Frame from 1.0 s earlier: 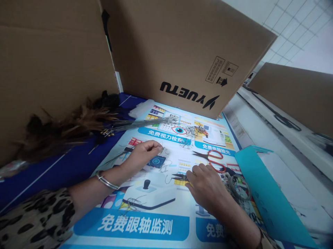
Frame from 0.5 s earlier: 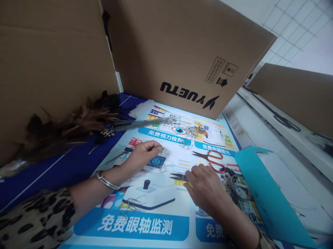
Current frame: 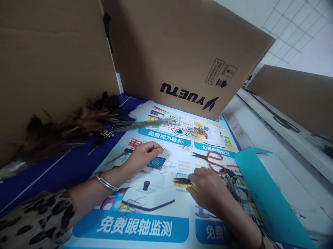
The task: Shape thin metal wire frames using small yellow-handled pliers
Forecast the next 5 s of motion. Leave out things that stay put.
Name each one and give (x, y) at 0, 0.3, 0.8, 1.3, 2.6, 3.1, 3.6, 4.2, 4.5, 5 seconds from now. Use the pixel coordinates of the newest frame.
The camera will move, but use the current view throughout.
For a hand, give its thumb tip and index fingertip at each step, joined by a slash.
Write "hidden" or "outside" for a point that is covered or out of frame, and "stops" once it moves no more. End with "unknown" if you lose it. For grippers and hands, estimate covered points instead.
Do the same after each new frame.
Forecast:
small yellow-handled pliers: (188, 183) (191, 181) (188, 185) (183, 182) (190, 162) (188, 157) (187, 159) (185, 162) (185, 163) (185, 167)
bunch of thin metal wire frames: (162, 154) (162, 154) (162, 155) (162, 156) (166, 167) (167, 165) (167, 165) (165, 165) stops
left hand: (162, 149)/(162, 152) (162, 149)/(161, 152) (162, 149)/(161, 151) (161, 149)/(161, 151) (169, 162)/(169, 164) (169, 160)/(168, 162) (168, 158)/(168, 161) (166, 159)/(163, 162) (166, 160)/(164, 162) (166, 162)/(165, 163)
right hand: (189, 185)/(192, 182) (192, 184)/(195, 182) (190, 191)/(191, 186) (188, 184)/(188, 183) (196, 165)/(194, 162) (193, 160)/(191, 156) (193, 162)/(189, 158) (187, 164)/(188, 162) (186, 166)/(186, 162) (182, 171)/(181, 165)

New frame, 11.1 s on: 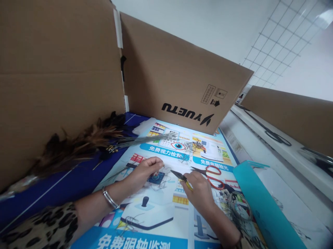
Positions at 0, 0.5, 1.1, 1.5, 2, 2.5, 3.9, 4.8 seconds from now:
small yellow-handled pliers: (185, 179) (185, 179) (186, 178) (187, 177) (185, 179) (183, 183) (181, 185) (186, 183)
bunch of thin metal wire frames: (161, 174) (162, 173) (162, 176) (162, 177) (163, 178) stops
left hand: (163, 164)/(163, 167) (164, 164)/(163, 169) (165, 166)/(164, 170) (165, 168)/(164, 171) (166, 170)/(165, 174) (166, 170)/(165, 174) (166, 171)/(166, 174) (165, 174)/(167, 175)
right hand: (184, 181)/(184, 177) (185, 181)/(184, 177) (187, 179)/(186, 175) (187, 179)/(186, 175) (186, 180)/(186, 178) (186, 185)/(186, 184) (184, 188)/(183, 186) (184, 187)/(183, 184)

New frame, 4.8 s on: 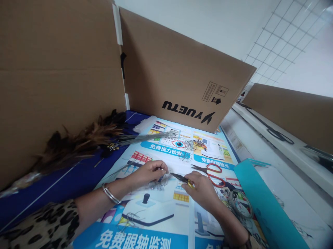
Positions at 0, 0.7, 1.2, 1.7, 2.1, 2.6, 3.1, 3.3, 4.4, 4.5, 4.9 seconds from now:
right hand: (185, 184)/(184, 181) (185, 180)/(184, 176) (185, 180)/(184, 175) (183, 182)/(182, 177) (183, 182)/(182, 178) (183, 182)/(182, 179) (183, 183)/(181, 178) (182, 183)/(181, 178) (184, 181)/(183, 177) (184, 180)/(184, 176) (182, 183)/(181, 179)

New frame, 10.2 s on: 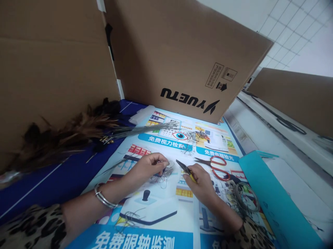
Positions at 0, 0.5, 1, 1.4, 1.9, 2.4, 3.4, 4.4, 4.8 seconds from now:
right hand: (187, 175)/(187, 173) (185, 177)/(184, 174) (184, 177)/(185, 178) (183, 177)/(183, 178) (182, 178)/(182, 180) (181, 179)/(181, 179) (184, 178)/(184, 174) stops

